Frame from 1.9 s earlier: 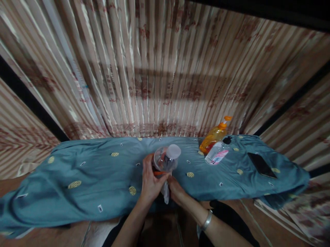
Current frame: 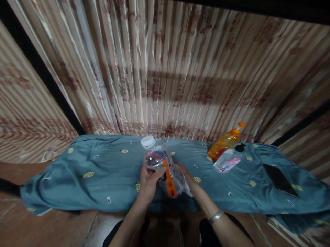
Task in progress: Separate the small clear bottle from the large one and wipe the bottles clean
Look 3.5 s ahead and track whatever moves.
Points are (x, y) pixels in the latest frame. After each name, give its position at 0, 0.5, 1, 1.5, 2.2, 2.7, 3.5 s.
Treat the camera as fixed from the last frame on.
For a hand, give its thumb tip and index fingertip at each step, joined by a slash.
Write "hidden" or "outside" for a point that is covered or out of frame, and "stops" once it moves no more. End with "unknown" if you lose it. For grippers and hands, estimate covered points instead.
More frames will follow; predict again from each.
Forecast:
clear bottle with white cap and orange label: (161, 167) (156, 167) (132, 156) (134, 155) (138, 154) stops
white wipe: (183, 181) (167, 195) (194, 153) (167, 185) (166, 171) (197, 200) (178, 180)
left hand: (165, 165)/(155, 154) (161, 171)/(144, 155) (140, 156)/(124, 147) (143, 156)/(129, 148) (145, 160)/(133, 148) (144, 160)/(126, 148) (143, 164)/(124, 149)
right hand: (176, 162)/(167, 168) (160, 176)/(155, 185) (181, 152)/(184, 151) (175, 200)/(164, 184) (159, 180)/(159, 168) (205, 213)/(189, 195) (185, 189)/(174, 178)

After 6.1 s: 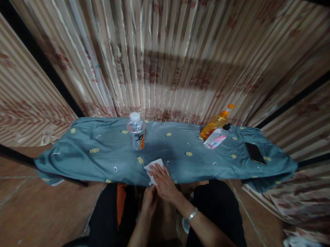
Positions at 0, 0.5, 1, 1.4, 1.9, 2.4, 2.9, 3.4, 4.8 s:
white wipe: (154, 170) (206, 158) (194, 145) (187, 137) (164, 127) (162, 132) (162, 126) (187, 134) (168, 149)
right hand: (157, 183)/(148, 171) (206, 163)/(202, 157) unknown

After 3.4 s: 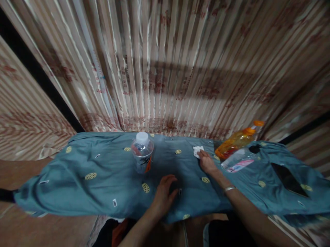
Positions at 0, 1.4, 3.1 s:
white wipe: (199, 151) (179, 175) (183, 174)
left hand: (176, 190)/(178, 182) (161, 171)/(158, 161) (162, 170)/(158, 161)
right hand: (199, 160)/(192, 152) (183, 172)/(179, 168) (195, 159)/(192, 154)

